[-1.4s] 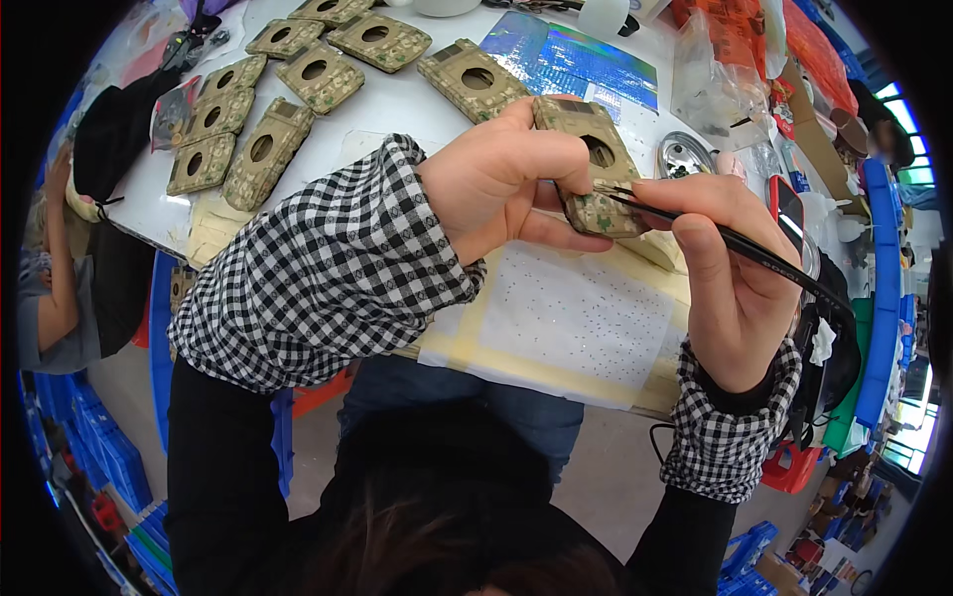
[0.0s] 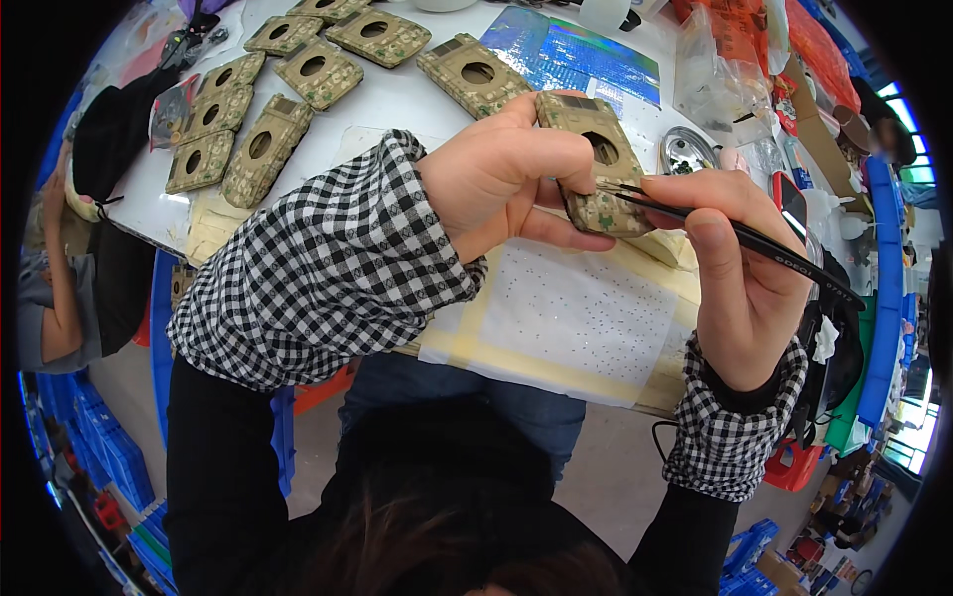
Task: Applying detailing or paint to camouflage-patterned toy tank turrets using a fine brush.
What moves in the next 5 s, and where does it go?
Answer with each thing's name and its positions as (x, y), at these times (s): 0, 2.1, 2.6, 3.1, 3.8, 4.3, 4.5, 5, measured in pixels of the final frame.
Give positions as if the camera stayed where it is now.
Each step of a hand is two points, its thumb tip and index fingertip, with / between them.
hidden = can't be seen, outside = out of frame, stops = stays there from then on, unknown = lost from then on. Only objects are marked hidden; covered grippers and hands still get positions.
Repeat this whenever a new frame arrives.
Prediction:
camouflage toy tank hull: (596, 164) (579, 132) (575, 129) (576, 140) (582, 156) (591, 174) (597, 185) (601, 191)
black tweezers: hidden hidden hidden hidden (731, 305) (774, 327) (739, 291) (727, 286)
small needle applicator with tan handle: hidden (693, 234) (693, 234) (693, 234) (693, 234) (734, 247) (676, 221) (666, 218)
left hand: (590, 169)/(604, 114) (551, 110)/(586, 114) (541, 109)/(577, 114) (556, 135)/(580, 95) (561, 140)/(586, 104) (576, 161)/(595, 117) (585, 171)/(604, 127) (593, 176)/(613, 133)

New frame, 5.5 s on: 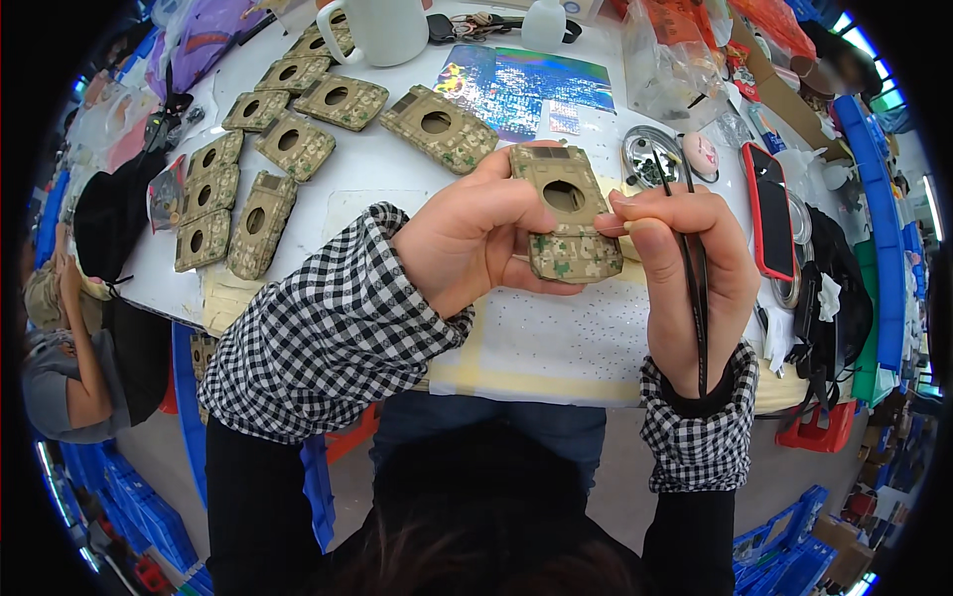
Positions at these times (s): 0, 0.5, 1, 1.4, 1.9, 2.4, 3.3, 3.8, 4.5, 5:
black tweezers: (695, 271) (719, 284) (731, 347) (708, 327) (698, 326) (699, 327) (743, 240) (707, 229) stops
small needle applicator with tan handle: (625, 226) (680, 216) (666, 231) (666, 231) (666, 231) (666, 231) hidden hidden hidden hidden
left hand: (550, 203)/(568, 152) (541, 199)/(561, 148) (533, 193)/(557, 152) (533, 189)/(557, 151) (532, 190)/(556, 152) (533, 187)/(558, 153) (531, 196)/(551, 138) (546, 210)/(562, 149) (544, 213)/(564, 152) unknown
right hand: (634, 225)/(636, 212) (693, 215)/(704, 214) (697, 324)/(725, 278) (671, 325)/(669, 317) (660, 322)/(657, 321) (659, 324)/(656, 320) (687, 240)/(681, 228) (639, 232)/(637, 220) unknown

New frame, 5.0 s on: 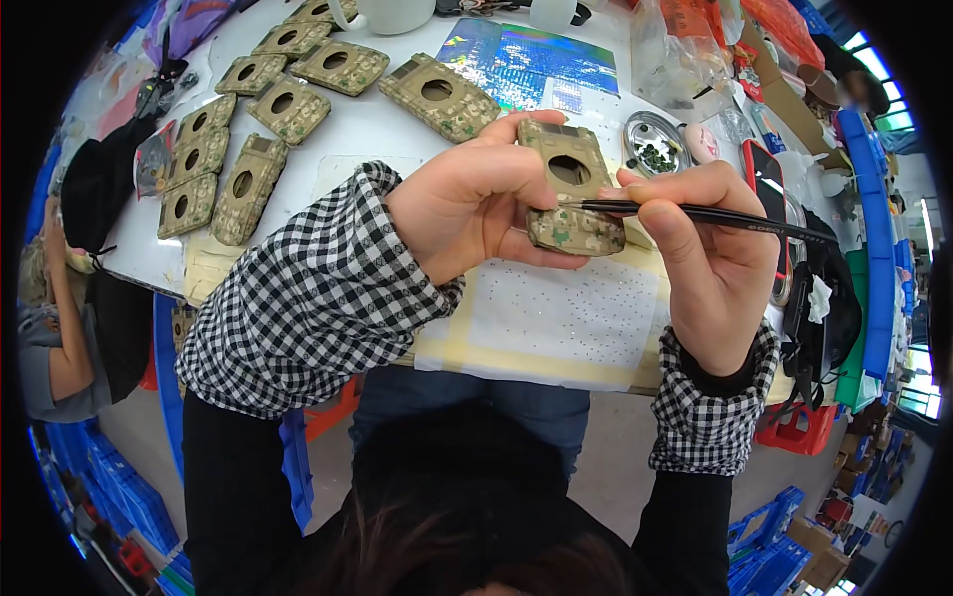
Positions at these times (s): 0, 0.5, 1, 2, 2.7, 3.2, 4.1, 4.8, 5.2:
camouflage toy tank hull: (570, 188) (571, 187) (570, 187) (570, 188) (569, 187) (571, 187) (554, 171) (551, 174) (559, 181)
black tweezers: (707, 215) (706, 214) (704, 213) (704, 212) (703, 211) (703, 211) (773, 268) (761, 290) (705, 257)
small needle applicator with tan handle: (666, 216) (666, 216) (666, 216) (666, 216) (666, 216) (666, 216) (666, 216) (711, 217) (638, 200)
right hand: (638, 209)/(637, 198) (636, 208)/(634, 197) (635, 208)/(633, 197) (641, 209)/(636, 194) (635, 205)/(631, 195) (637, 205)/(633, 193) (745, 208)/(731, 187) (708, 220)/(725, 206) (646, 197)/(649, 193)

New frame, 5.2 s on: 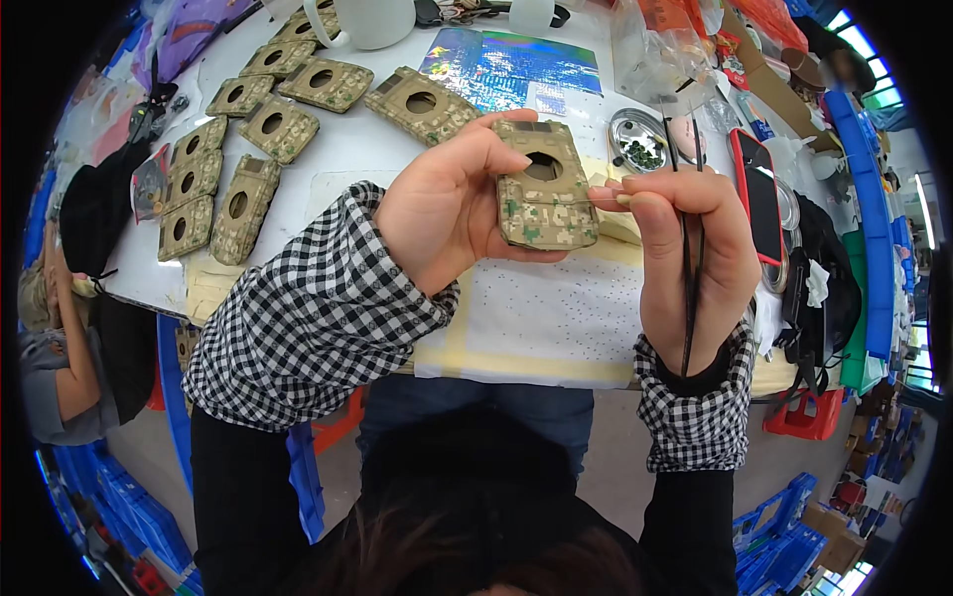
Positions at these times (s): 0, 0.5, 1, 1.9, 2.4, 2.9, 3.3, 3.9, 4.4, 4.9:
black tweezers: (691, 250) (691, 249) (704, 247) (717, 329) (686, 286) (683, 287) (681, 286) (681, 286) (729, 279) (707, 241)
small needle applicator with tan handle: (621, 198) (620, 199) (639, 200) (644, 210) (644, 210) (644, 210) (644, 210) (644, 210) (644, 210) hidden
left hand: (512, 144)/(545, 122) (514, 146)/(547, 124) (516, 146)/(544, 122) (508, 142)/(538, 116) (507, 140)/(535, 115) (505, 136)/(534, 113) (503, 136)/(535, 114) (506, 136)/(534, 111) (508, 148)/(537, 113) (523, 160)/(555, 136)
right hand: (628, 195)/(632, 191) (624, 196)/(633, 191) (663, 193)/(654, 186) (676, 309)/(703, 266) (656, 277)/(639, 273) (653, 277)/(635, 275) (652, 276)/(633, 274) (654, 277)/(634, 275) (718, 266)/(682, 255) (646, 236)/(628, 207)

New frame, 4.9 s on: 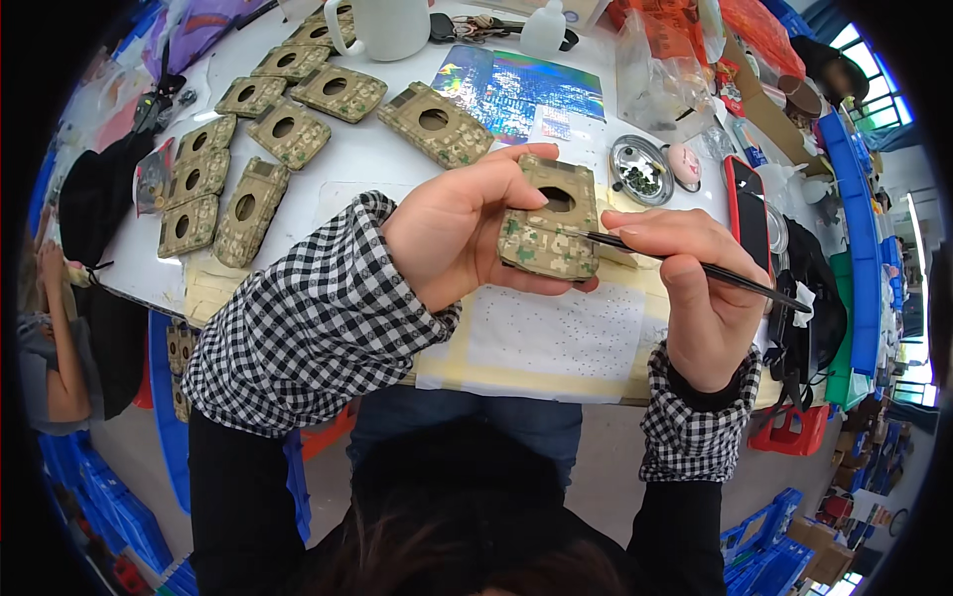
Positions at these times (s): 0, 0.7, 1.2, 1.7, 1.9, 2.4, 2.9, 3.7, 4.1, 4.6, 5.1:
black tweezers: (700, 267) (692, 267) (686, 267) (686, 267) (686, 267) (692, 264) (688, 271) (686, 271) (684, 270) (745, 265) (681, 281)
left hand: (532, 183)/(559, 160) (536, 181)/(561, 159) (533, 183)/(558, 160) (535, 186)/(561, 157) (540, 203)/(560, 154) (543, 205)/(559, 151) (544, 200)/(554, 152) (547, 202)/(556, 153) (543, 199)/(556, 152) (537, 199)/(550, 146) (531, 191)/(541, 141)

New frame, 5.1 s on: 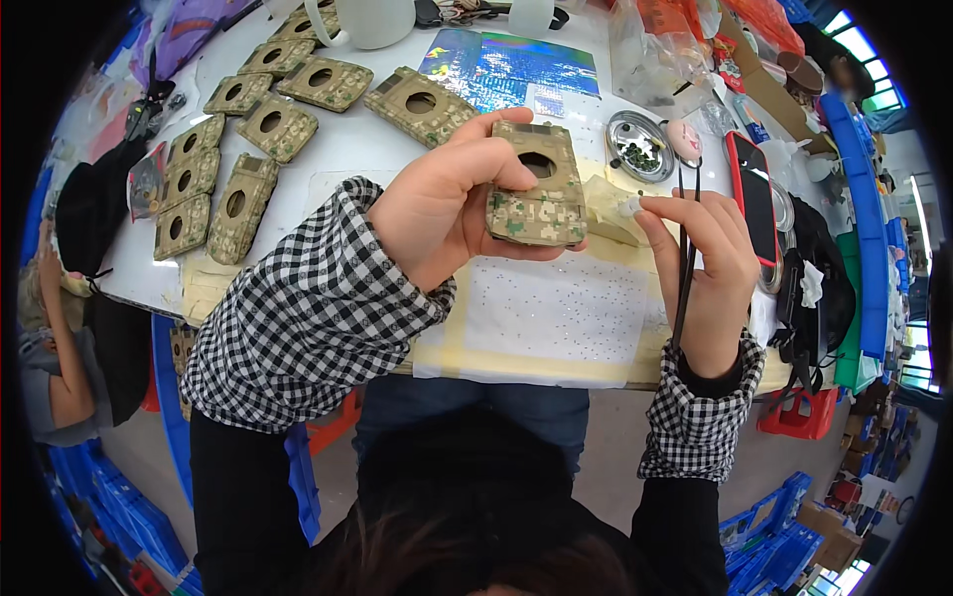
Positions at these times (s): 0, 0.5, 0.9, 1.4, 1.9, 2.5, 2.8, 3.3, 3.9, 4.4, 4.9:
black tweezers: (686, 261) (711, 263) (698, 255) (730, 257) (683, 263) (673, 326) (668, 318) stops
small needle applicator with tan handle: (640, 210) (652, 212) (639, 209) (681, 204) (639, 206) (644, 212) stops
right hand: (651, 218)/(663, 203) (662, 209)/(662, 191) (653, 205)/(647, 195) (695, 202)/(687, 188) (652, 207)/(670, 188) (634, 317)/(635, 297) (620, 315)/(624, 307) stops

